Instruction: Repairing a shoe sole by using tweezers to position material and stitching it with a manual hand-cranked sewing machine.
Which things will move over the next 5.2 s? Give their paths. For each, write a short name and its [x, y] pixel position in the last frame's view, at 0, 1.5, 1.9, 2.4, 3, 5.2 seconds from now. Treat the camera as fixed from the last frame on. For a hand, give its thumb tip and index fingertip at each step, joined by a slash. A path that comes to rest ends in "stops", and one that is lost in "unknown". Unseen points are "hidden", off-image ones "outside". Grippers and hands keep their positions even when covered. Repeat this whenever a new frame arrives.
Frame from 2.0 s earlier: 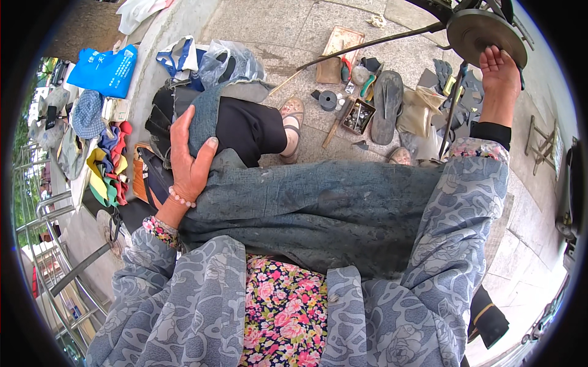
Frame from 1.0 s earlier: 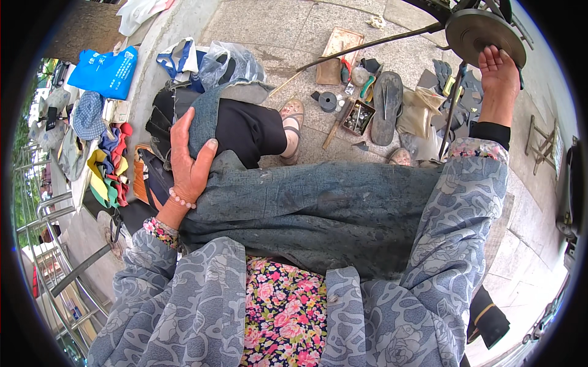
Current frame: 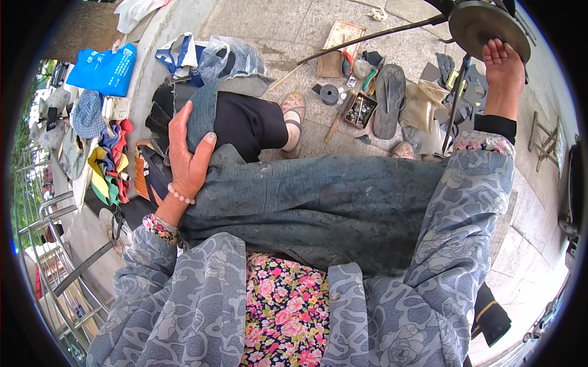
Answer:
right hand: [504, 45]/[500, 42] [504, 46]/[501, 43] [501, 43]/[498, 41] [500, 44]/[497, 42] [497, 46]/[494, 44] [492, 43]/[488, 42]

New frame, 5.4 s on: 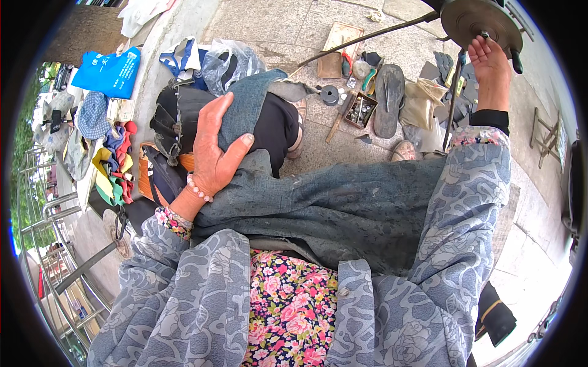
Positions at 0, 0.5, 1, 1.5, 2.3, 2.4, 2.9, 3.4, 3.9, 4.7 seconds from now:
blue-grey denim cloth: hidden [305, 207] [304, 206] [304, 206] [303, 203] [303, 204] [302, 206] [324, 205] [351, 217] [351, 217]
right hand: [487, 38]/[483, 36] [487, 38]/[482, 36] [488, 40]/[483, 37] [488, 40]/[483, 37] [494, 42]/[485, 36] [495, 43]/[486, 38] [488, 41]/[483, 38] [482, 38]/[479, 36] [482, 48]/[482, 47] [497, 58]/[496, 58]

